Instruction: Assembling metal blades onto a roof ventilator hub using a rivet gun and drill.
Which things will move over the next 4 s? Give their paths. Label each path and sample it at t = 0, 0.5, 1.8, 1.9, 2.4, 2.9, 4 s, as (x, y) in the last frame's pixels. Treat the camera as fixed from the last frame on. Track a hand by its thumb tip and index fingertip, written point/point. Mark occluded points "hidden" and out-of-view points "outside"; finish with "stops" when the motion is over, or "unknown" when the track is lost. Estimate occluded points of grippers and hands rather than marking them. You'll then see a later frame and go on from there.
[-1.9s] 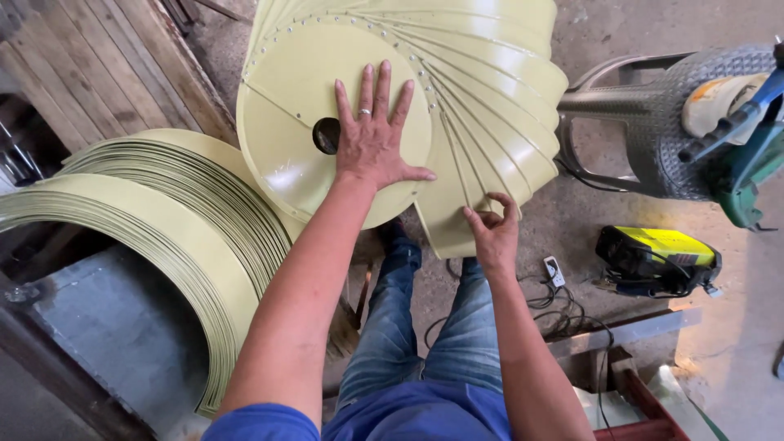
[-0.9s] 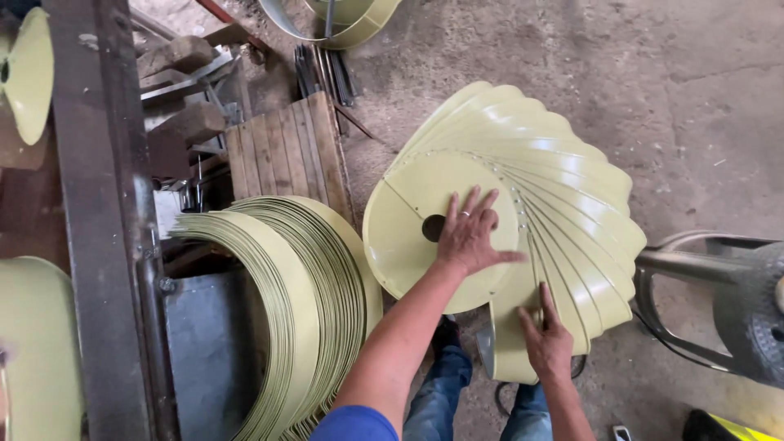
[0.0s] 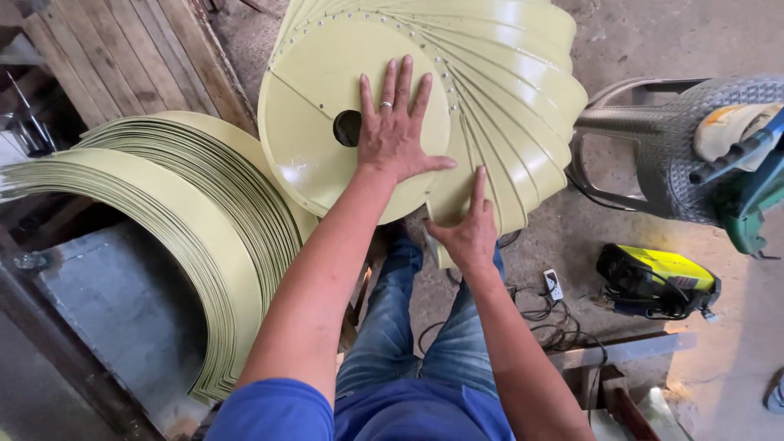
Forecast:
green electric drill: (752, 202) (752, 202) (752, 202) (783, 212) outside hidden (531, 177)
left hand: (453, 167)/(426, 72) (454, 166)/(426, 72) (457, 177)/(427, 85) (455, 175)/(421, 83) (454, 174)/(427, 79) (467, 163)/(436, 80) (465, 132)/(430, 72)
right hand: (426, 226)/(489, 167) (429, 227)/(489, 166) (737, 257)/outside (729, 255)/outside (754, 247)/outside unknown

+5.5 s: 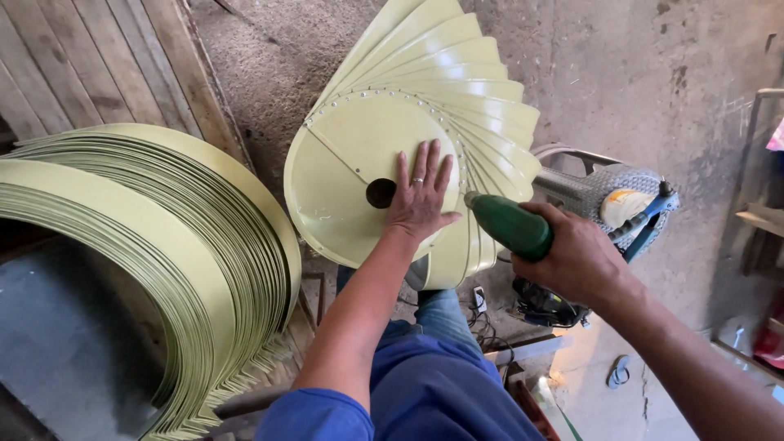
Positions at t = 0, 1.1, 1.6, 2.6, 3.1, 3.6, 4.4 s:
right hand: (513, 260)/(523, 208) (506, 264)/(517, 209) (507, 265)/(518, 210) (503, 271)/(511, 212) (509, 273)/(518, 210) (506, 274)/(514, 211) (508, 267)/(514, 209)

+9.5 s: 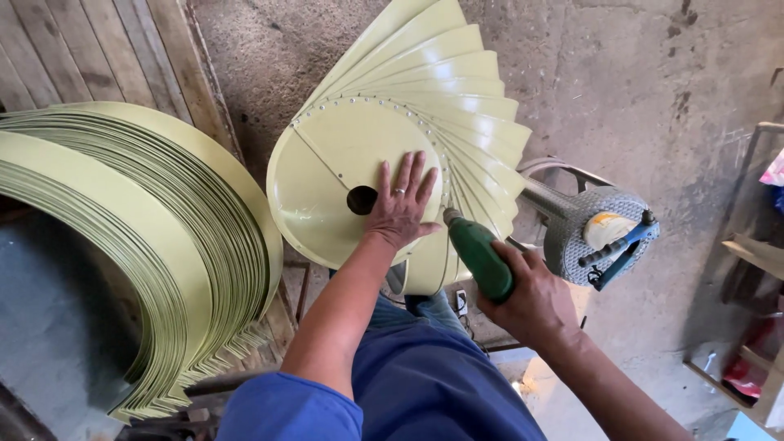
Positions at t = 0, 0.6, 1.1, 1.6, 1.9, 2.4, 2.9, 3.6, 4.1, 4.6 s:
green electric drill: (479, 255) (474, 255) (476, 246) (562, 305) (669, 408) (659, 346) (645, 301) (644, 278) stops
blue hand rivet gun: (626, 245) (626, 245) (626, 245) (626, 245) (626, 245) (626, 245) (626, 245) (632, 256) (538, 260) (506, 235)
left hand: (439, 227)/(434, 166) (441, 226)/(436, 165) (440, 227)/(435, 165) (440, 232)/(436, 167) (452, 235)/(441, 167) (463, 250)/(464, 181) (431, 246)/(449, 188) (464, 259)/(470, 191) (482, 240)/(476, 166) (476, 236)/(471, 163)
right hand: (480, 292)/(497, 240) (475, 292)/(492, 236) (477, 286)/(489, 231) (560, 352)/(590, 297) (679, 429)/(697, 414) (700, 369)/(677, 345) (688, 329)/(668, 306) (650, 265)/(670, 282) (566, 280)/(587, 250) (508, 258)/(544, 227)

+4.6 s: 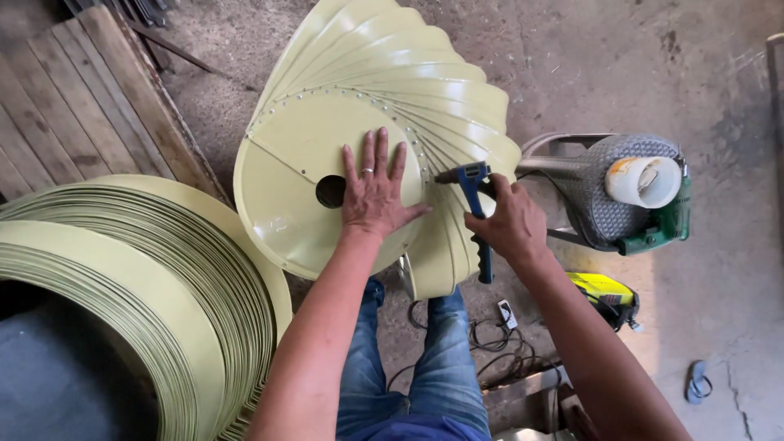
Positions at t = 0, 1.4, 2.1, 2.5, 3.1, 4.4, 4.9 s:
blue hand rivet gun: (475, 206) (442, 189) (447, 227) (450, 233) (444, 226) (547, 322) (561, 313)
left hand: (431, 207)/(401, 140) (427, 184)/(394, 149) (430, 189)/(399, 145) (427, 188)/(400, 144) (428, 189)/(401, 145) (421, 193)/(404, 152) (419, 185)/(404, 171)
right hand: (467, 219)/(492, 177) (448, 204)/(454, 202) (430, 252)/(443, 248) (441, 262)/(466, 231) (436, 259)/(455, 242) (538, 324)/(539, 331) (563, 337)/(549, 318)

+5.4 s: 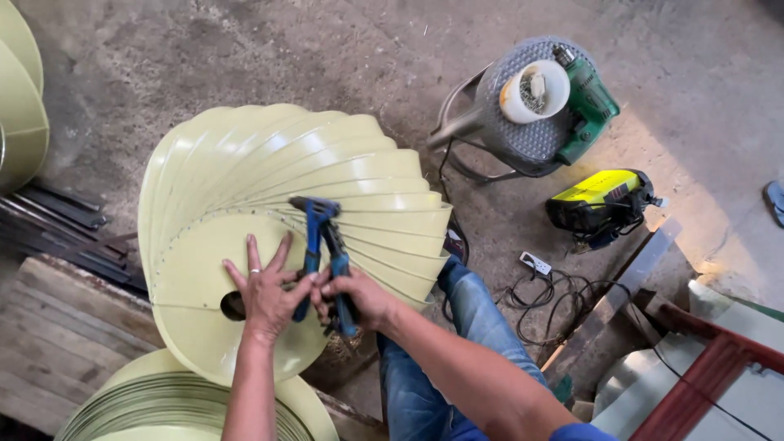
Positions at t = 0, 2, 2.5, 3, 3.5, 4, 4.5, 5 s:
blue hand rivet gun: (322, 251) (339, 249) (339, 257) (329, 282) (326, 282) stops
left hand: (314, 274)/(309, 271) (325, 279)/(314, 274) (327, 285)/(312, 271) (315, 308)/(305, 287) (310, 308)/(302, 294) (310, 309)/(301, 293) (308, 309)/(302, 297) (306, 310)/(300, 299)

